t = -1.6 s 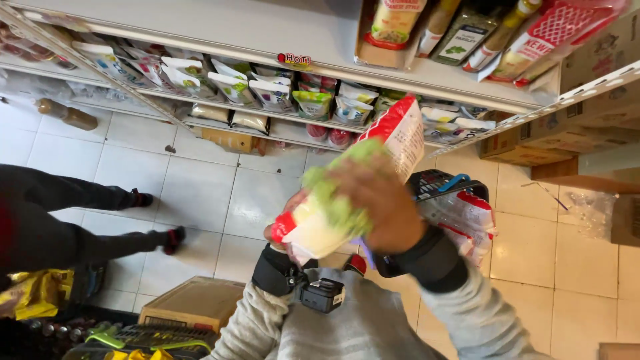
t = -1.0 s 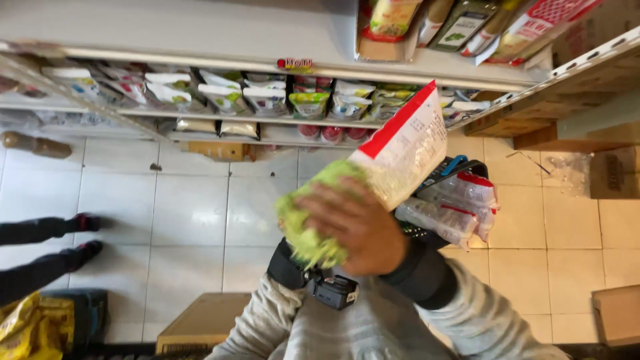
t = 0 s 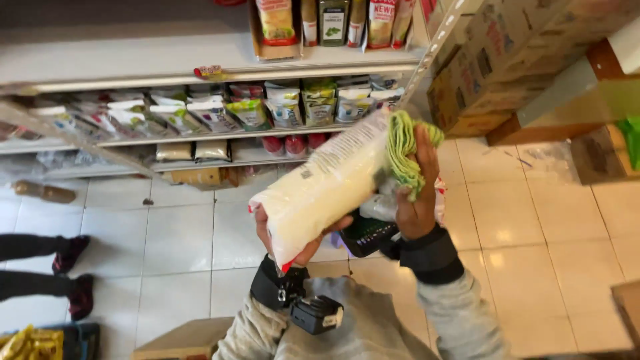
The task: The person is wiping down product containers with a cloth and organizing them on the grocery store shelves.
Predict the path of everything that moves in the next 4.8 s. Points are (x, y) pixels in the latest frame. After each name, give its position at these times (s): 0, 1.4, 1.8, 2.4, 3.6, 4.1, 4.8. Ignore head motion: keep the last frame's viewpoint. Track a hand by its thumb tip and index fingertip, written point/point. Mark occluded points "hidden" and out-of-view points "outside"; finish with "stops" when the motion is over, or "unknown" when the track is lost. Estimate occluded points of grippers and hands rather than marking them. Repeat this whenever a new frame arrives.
green striped cloth: (406, 152) (265, 283) (207, 139) (236, 115) (448, 228) (336, 246) (271, 261)
red and cream mayonnaise pouch: (325, 190) (257, 216) (250, 218) (258, 205) (344, 226) (346, 271) (248, 214)
left hand: (284, 186)/(346, 174) (219, 218)/(266, 202) (218, 197)/(255, 184) (229, 183)/(266, 179) (319, 221)/(345, 213) (344, 275)/(332, 250) (238, 231)/(239, 206)
right hand: (384, 184)/(407, 143) (298, 299)/(272, 290) (212, 166)/(195, 127) (238, 155)/(233, 114) (462, 264)/(453, 224) (345, 271)/(328, 248) (275, 296)/(267, 271)

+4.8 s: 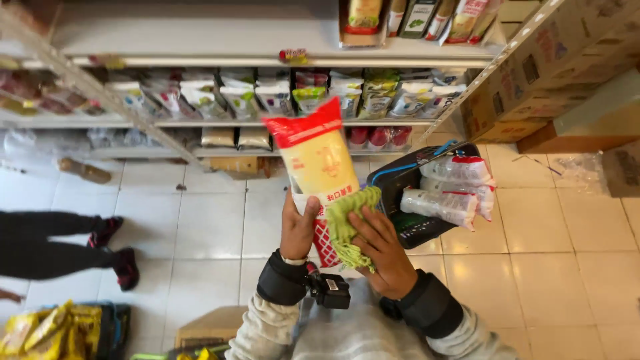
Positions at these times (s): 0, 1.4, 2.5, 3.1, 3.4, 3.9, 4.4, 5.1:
green striped cloth: (350, 226) (536, 140) (333, 189) (339, 179) (308, 140) (324, 25) (369, 30) (409, 86)
red and cream mayonnaise pouch: (322, 182) (400, 156) (304, 160) (301, 145) (334, 144) (293, 24) (308, 2) (306, 25)
left hand: (314, 198)/(312, 175) (376, 213)/(364, 188) (264, 218)/(286, 199) (266, 215)/(277, 181) (302, 199)/(287, 160) (307, 51)/(298, 21) outside (287, 1)/outside
right hand: (353, 261)/(350, 234) (541, 171)/(543, 126) (352, 210)/(345, 190) (363, 151)/(334, 138) (347, 154)/(331, 140) (299, 39)/(299, 26) (375, 20)/(370, 16) (419, 76)/(416, 73)

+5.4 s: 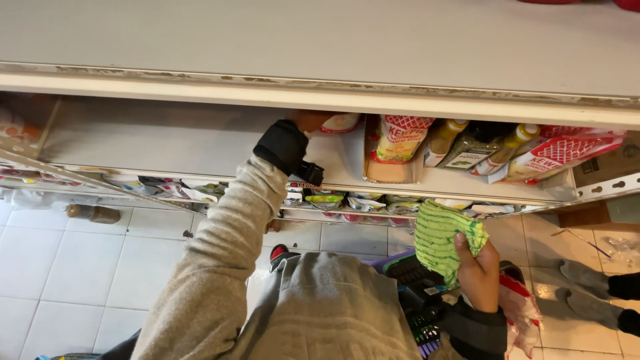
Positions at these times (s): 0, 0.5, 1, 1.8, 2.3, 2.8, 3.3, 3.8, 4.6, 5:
green striped cloth: (446, 240) (432, 252) (440, 286) outside outside (530, 350) (548, 338) outside outside outside
red and cream mayonnaise pouch: (340, 122) (343, 127) (355, 106) stops
red and cream mayonnaise pouch: (473, 346) (473, 346) (473, 346) (473, 346) (473, 346) (519, 309) (517, 338) outside outside outside
left hand: (343, 107)/(341, 89) (345, 116)/(340, 100) (342, 119)/(328, 89) (435, 356)/(441, 337) (520, 350)/(503, 331) (511, 322)/(502, 312) (489, 330)/(489, 325) outside outside outside
right hand: (460, 236)/(456, 225) (445, 245)/(441, 236) (453, 283)/(449, 270) outside outside (535, 351)/(536, 341) (546, 354)/(547, 336) outside/(504, 356) outside outside

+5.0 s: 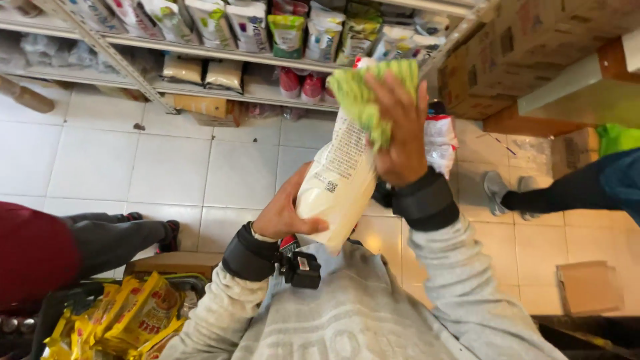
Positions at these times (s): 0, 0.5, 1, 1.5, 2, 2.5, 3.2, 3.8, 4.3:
green striped cloth: (370, 96) (408, 97) (427, 172) (579, 138) (496, 94) (396, 260) (523, 225) (610, 202) (524, 106)
red and cream mayonnaise pouch: (346, 166) (370, 168) (437, 129) (452, 160) (449, 184) (423, 145) (365, 93) (436, 120) (426, 163)
left hand: (328, 225)/(329, 163) (349, 220)/(345, 156) (413, 214)/(400, 151) (445, 227)/(425, 169) (421, 253)/(420, 190) (349, 205)/(392, 187) (284, 139)/(326, 123) (382, 136)/(420, 143) (401, 182)/(423, 167)
right hand: (356, 140)/(355, 104) (399, 134)/(399, 101) (432, 209)/(427, 183) (591, 159)/(572, 128) (505, 120)/(498, 96) (422, 255)/(409, 255) (505, 272)/(498, 224) (569, 213)/(588, 176) (514, 146)/(505, 114)

